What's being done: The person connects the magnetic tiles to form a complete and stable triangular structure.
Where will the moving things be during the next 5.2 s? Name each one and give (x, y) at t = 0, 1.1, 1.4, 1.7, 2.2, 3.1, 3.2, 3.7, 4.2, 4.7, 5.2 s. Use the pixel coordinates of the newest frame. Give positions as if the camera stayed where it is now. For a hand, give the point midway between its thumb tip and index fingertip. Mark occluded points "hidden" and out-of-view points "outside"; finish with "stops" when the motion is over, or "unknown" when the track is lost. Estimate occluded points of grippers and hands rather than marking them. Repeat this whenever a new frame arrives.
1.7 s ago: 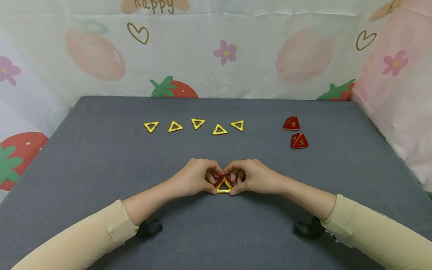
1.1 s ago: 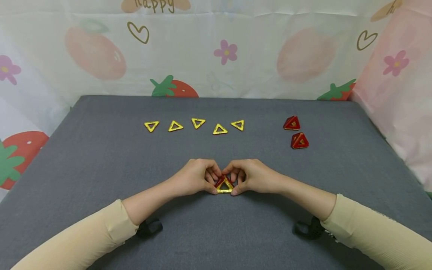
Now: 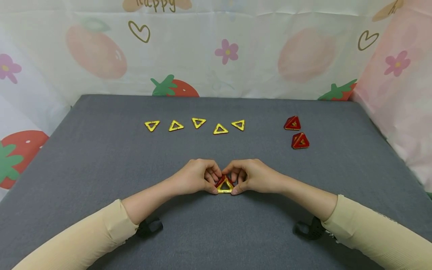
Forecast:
yellow and red triangular magnetic tile: (152, 125) (152, 125) (152, 125) (152, 125) (153, 125) (150, 126) (150, 125) (151, 126) (167, 125) (204, 145) (226, 170)
left hand: (217, 182) (175, 127) (159, 115) (149, 115) (153, 124) (153, 127) (152, 126) (152, 123) (171, 124) (203, 147) (221, 167)

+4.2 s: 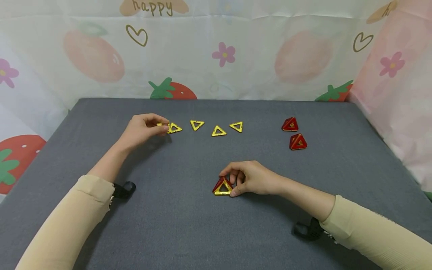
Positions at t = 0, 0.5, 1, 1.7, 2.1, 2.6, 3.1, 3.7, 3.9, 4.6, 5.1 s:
red and yellow magnetic tile pyramid: (222, 186) (222, 186) (222, 187) (224, 187) (225, 186) (224, 185) (223, 185) (223, 185) (223, 186) (224, 184) (228, 171)
yellow and red triangular magnetic tile: (165, 127) (202, 147) (224, 171) (224, 186) (224, 188) (222, 188) (223, 187) (223, 188) (223, 188) (224, 186) hidden
left hand: (170, 127) (201, 149) (220, 169) (223, 182) (223, 182) (219, 182) (218, 184) (217, 185) (217, 184) (217, 183) (223, 171)

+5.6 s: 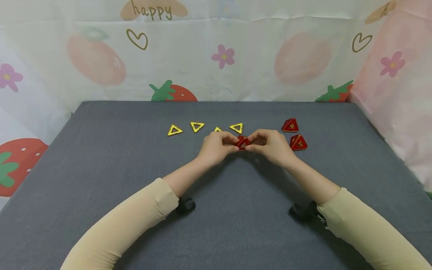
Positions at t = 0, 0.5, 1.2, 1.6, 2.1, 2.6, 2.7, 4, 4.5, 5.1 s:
red and yellow magnetic tile pyramid: (242, 143) (261, 122) (267, 122) (267, 124) (266, 126) (265, 126) (265, 125) hidden (267, 125) (267, 125)
left hand: (235, 144) (250, 126) (255, 128) (259, 127) (259, 126) (259, 126) (258, 125) (203, 104) (173, 116) (173, 127)
right hand: (242, 144) (259, 123) (268, 122) (268, 124) (264, 124) (263, 122) (262, 121) (236, 115) (228, 121) (231, 123)

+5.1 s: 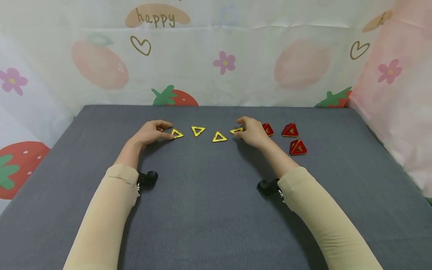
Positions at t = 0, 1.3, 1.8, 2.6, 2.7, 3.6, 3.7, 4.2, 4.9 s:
yellow triangular magnetic tile: (176, 134) (176, 134) (176, 134) (213, 159) (218, 165) (228, 191) stops
left hand: (174, 131) (176, 132) (175, 132) (211, 151) (217, 156) (225, 182) (225, 182) (224, 186) (225, 186)

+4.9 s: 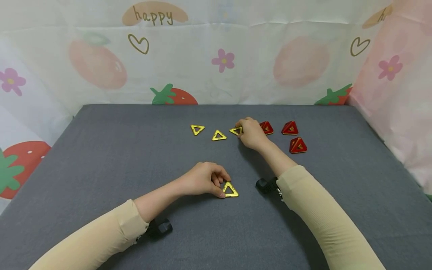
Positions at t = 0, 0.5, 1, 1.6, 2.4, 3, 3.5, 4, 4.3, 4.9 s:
yellow triangular magnetic tile: (237, 131) (237, 131) (239, 128) (239, 139) (241, 179) (240, 183) (238, 182) stops
right hand: (232, 131) (233, 130) (233, 127) (234, 135) (236, 173) (235, 178) (231, 182) (229, 185) stops

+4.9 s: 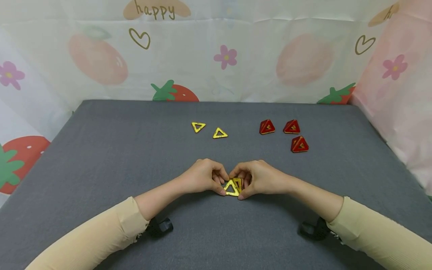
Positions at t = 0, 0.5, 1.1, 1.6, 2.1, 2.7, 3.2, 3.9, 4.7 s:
yellow triangular magnetic tile: (220, 133) (220, 133) (220, 133) (220, 133) (221, 133) (221, 133) (221, 134) (222, 139) (219, 157)
left hand: (224, 184) (224, 185) (222, 174) (215, 133) (217, 129) (217, 130) (218, 131) (218, 134) (215, 151)

